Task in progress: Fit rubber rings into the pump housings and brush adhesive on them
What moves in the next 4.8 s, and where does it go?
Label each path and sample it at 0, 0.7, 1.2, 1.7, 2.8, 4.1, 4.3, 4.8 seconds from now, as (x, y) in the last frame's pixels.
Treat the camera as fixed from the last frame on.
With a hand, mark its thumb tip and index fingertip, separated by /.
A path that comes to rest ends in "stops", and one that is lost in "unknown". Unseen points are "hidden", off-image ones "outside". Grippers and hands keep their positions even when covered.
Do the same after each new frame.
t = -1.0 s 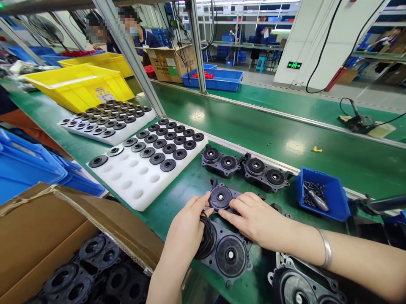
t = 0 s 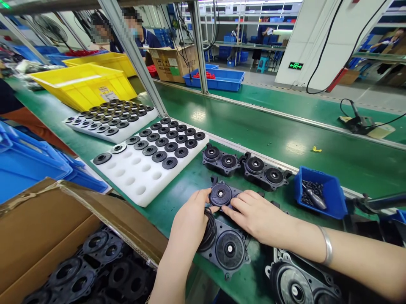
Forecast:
bunch of black rubber rings: (209, 226) (237, 258) (260, 287) outside (257, 290) (268, 219) stops
black rubber ring: hidden hidden (276, 266) (291, 270) (282, 234) (274, 175) stops
left hand: (209, 207)/(212, 192) (230, 242)/(246, 227) (241, 271)/(271, 248) (260, 268)/(259, 261) (290, 246)/(274, 239) (273, 197)/(271, 183) stops
right hand: (235, 217)/(223, 209) (246, 287)/(260, 282) (301, 301)/(284, 276) (310, 296)/(305, 285) (294, 235)/(287, 230) (272, 166)/(274, 165) (273, 164)/(273, 163) (278, 167)/(266, 163)

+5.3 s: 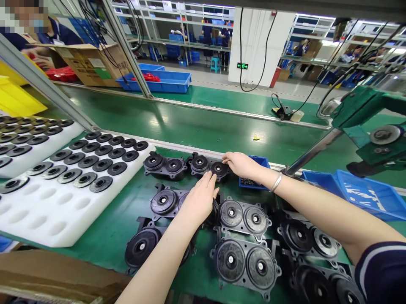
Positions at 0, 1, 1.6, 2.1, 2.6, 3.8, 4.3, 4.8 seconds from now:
bunch of black rubber rings: (214, 211) (213, 213) (213, 214) (213, 215) (213, 216) (190, 213) (184, 228) (178, 247)
left hand: (215, 189)/(216, 175) (215, 193)/(216, 181) (215, 193)/(216, 181) (214, 193)/(217, 181) (213, 194)/(217, 181) (193, 184)/(199, 185) (185, 212)/(189, 204) (196, 208)/(194, 206)
right hand: (229, 162)/(221, 161) (235, 180)/(224, 173) (232, 178)/(222, 166) (234, 182)/(228, 180) (225, 188)/(222, 189) (201, 197)/(200, 193) (202, 209)/(208, 210) (197, 216)/(204, 217)

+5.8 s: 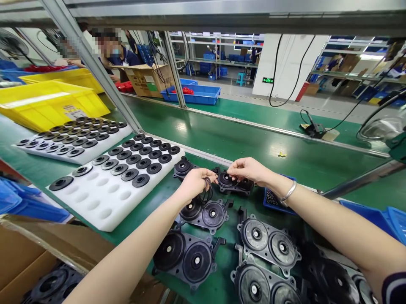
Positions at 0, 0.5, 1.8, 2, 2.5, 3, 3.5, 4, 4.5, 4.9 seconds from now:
bunch of black rubber rings: (206, 191) (209, 188) (212, 189) (212, 190) (212, 192) (215, 192) (217, 194) (216, 193) (214, 193) (196, 212)
left hand: (222, 174)/(217, 180) (220, 173)/(217, 177) (218, 182)/(219, 177) (217, 183)/(219, 177) (216, 182)/(220, 177) (219, 184)/(224, 179) (216, 185)/(224, 181) (215, 185)/(224, 180) (217, 183)/(224, 178) (193, 202)/(211, 193)
right hand: (224, 174)/(228, 175) (227, 172)/(229, 174) (230, 169)/(228, 171) (230, 169)/(224, 170) (232, 171)/(221, 171) (236, 172)/(227, 174) (246, 177)/(236, 178) (245, 195)/(236, 193) (232, 198)/(226, 191) (199, 227)/(211, 221)

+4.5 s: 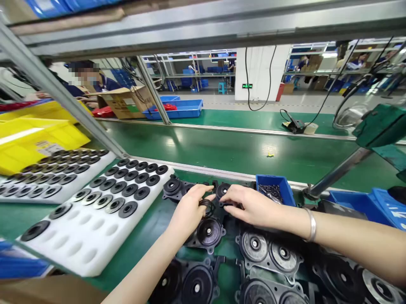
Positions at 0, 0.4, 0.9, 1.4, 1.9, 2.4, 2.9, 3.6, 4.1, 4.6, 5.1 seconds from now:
bunch of black rubber rings: (207, 208) (186, 236) (180, 253) (133, 296) (156, 268) (162, 265) (164, 259) (162, 212) (170, 218) (173, 224) (174, 224)
black rubber ring: hidden hidden hidden (172, 242) (176, 239) (175, 226) (175, 217) (188, 191) stops
left hand: (208, 197)/(214, 190) (182, 226)/(200, 212) (168, 252)/(190, 219) (150, 254)/(163, 239) (164, 239)/(170, 233) (177, 232)/(179, 232) (177, 232)/(179, 233) (163, 195)/(171, 201) (171, 206)/(179, 198) (166, 214)/(183, 200) (175, 211)/(183, 198)
right hand: (225, 210)/(218, 204) (186, 256)/(203, 243) (167, 286)/(191, 259) (174, 261)/(194, 247) (181, 248)/(192, 248) (187, 232)/(188, 232) (182, 216)/(170, 210) (187, 186)/(190, 190) (185, 186)/(192, 187) (187, 185)/(190, 187) (190, 185)/(192, 187)

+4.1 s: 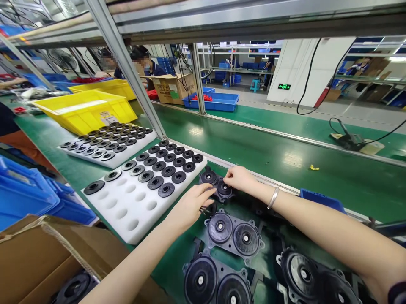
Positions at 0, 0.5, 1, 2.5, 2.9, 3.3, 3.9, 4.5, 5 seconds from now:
bunch of black rubber rings: (207, 210) (207, 217) (208, 217) (207, 219) (208, 219) (198, 200) (197, 204) (200, 205) (189, 214)
left hand: (210, 198)/(217, 193) (201, 205)/(219, 195) (210, 204)/(219, 193) (201, 208)/(221, 198) (203, 209)/(221, 198) (196, 187)/(201, 180) (193, 187)/(201, 182) (198, 201)/(205, 182) (198, 191)/(203, 196)
right hand: (220, 180)/(226, 183) (223, 180)/(225, 183) (225, 181)/(227, 183) (240, 197)/(233, 198) (236, 204)/(226, 199) (221, 198)/(220, 176) (209, 195)/(205, 190) (194, 201)/(204, 202) (202, 196)/(208, 200)

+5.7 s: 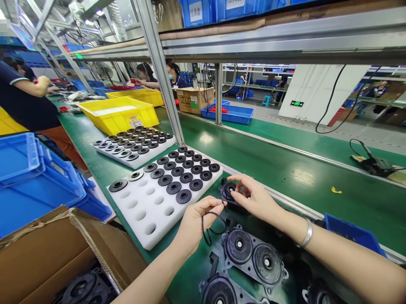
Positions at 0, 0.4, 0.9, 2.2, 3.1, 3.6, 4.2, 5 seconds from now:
bunch of black rubber rings: (213, 226) (214, 227) (205, 207) (218, 226) stops
left hand: (226, 206)/(225, 209) (226, 206)/(225, 210) (211, 191)/(215, 195) (223, 208)/(228, 192) (221, 208)/(224, 190) (223, 209)/(228, 192) stops
right hand: (232, 194)/(227, 184) (226, 198)/(224, 195) (230, 182)/(232, 189) (234, 183)/(235, 186) (232, 182)/(233, 187) (236, 185)/(236, 188) (237, 181)/(234, 178) (240, 182)/(229, 181)

